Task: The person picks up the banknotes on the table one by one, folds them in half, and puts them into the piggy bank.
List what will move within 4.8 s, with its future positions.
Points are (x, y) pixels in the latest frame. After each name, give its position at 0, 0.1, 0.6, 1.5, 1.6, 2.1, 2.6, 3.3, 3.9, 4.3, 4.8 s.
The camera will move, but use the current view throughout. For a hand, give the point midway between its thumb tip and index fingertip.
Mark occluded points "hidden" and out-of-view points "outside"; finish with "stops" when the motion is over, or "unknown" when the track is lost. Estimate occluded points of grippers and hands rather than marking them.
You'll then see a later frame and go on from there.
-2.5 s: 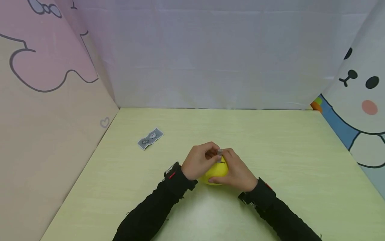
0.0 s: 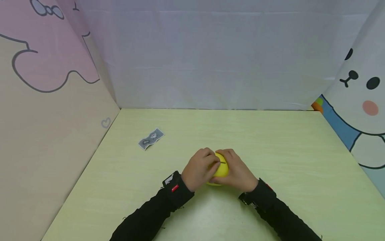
left hand: (219, 163) (220, 164) (219, 165) (219, 164) (219, 163) (203, 139) (174, 123) (151, 125) (145, 131) (143, 135) (143, 139)

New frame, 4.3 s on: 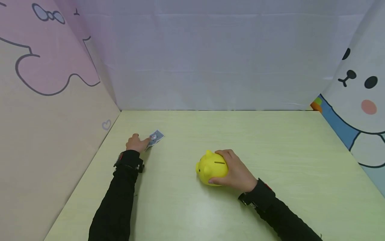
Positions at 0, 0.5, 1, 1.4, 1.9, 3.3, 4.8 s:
gray paper banknote: (152, 140) (151, 140) (152, 140) (151, 141) (153, 144) (173, 133) (209, 140)
left hand: (142, 136) (143, 140) (144, 142) (144, 142) (144, 140) (164, 129) (198, 132)
right hand: (211, 168) (211, 167) (211, 167) (211, 168) (211, 168) (213, 163) (220, 138)

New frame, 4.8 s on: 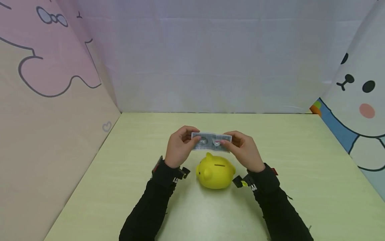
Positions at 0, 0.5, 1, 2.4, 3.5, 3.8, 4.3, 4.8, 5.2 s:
gray paper banknote: (212, 142) (215, 141) (217, 139) (218, 141) (221, 145) (221, 145) (220, 146) (217, 142) (217, 143)
left hand: (199, 135) (201, 134) (202, 138) (203, 136) (213, 143) stops

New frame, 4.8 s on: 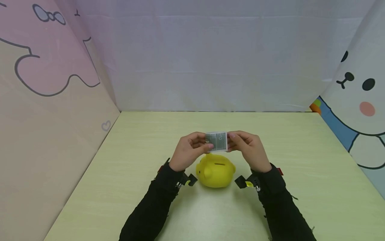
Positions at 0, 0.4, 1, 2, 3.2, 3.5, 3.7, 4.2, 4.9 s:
right hand: (227, 136) (222, 141) (220, 142) (219, 143) (221, 142) (221, 142) (221, 142) stops

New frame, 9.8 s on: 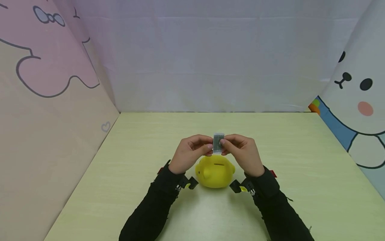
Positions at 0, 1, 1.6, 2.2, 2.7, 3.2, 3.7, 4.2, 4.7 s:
left hand: (212, 144) (215, 146) (216, 147) (216, 148) (216, 148) stops

